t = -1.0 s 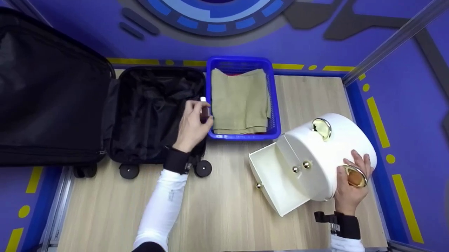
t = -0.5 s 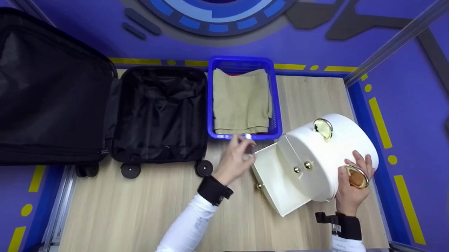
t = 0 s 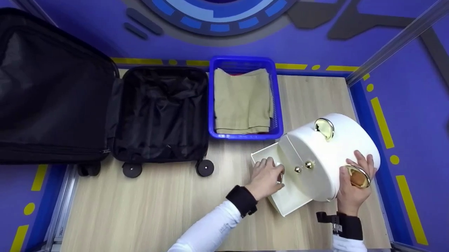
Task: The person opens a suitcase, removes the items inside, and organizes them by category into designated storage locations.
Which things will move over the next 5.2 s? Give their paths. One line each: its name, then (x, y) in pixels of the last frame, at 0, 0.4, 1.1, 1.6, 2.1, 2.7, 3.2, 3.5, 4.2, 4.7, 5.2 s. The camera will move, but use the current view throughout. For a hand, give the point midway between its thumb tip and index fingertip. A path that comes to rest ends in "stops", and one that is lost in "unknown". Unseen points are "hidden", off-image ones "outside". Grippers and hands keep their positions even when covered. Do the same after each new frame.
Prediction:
white drawer with gold knob: (281, 179) (281, 179) (281, 179) (281, 179) (281, 179) (281, 179) (286, 177) (289, 175) (292, 173) stops
left hand: (283, 181) (279, 183) (280, 183) (274, 176) (263, 188) (263, 189) (272, 185) (278, 181) (285, 176) (289, 175) (290, 174)

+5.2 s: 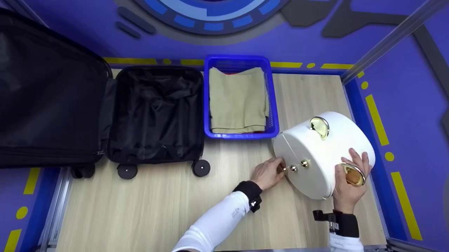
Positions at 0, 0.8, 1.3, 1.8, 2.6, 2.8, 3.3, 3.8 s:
white cosmetics case with gold handles: (326, 155) (326, 155) (326, 155) (324, 154) (329, 127) (326, 114) (315, 89) (310, 77)
left hand: (286, 172) (263, 168) (234, 169) (210, 173) stops
right hand: (350, 161) (347, 165) (327, 171) (295, 161) (310, 133) (311, 123) (308, 99) (301, 81)

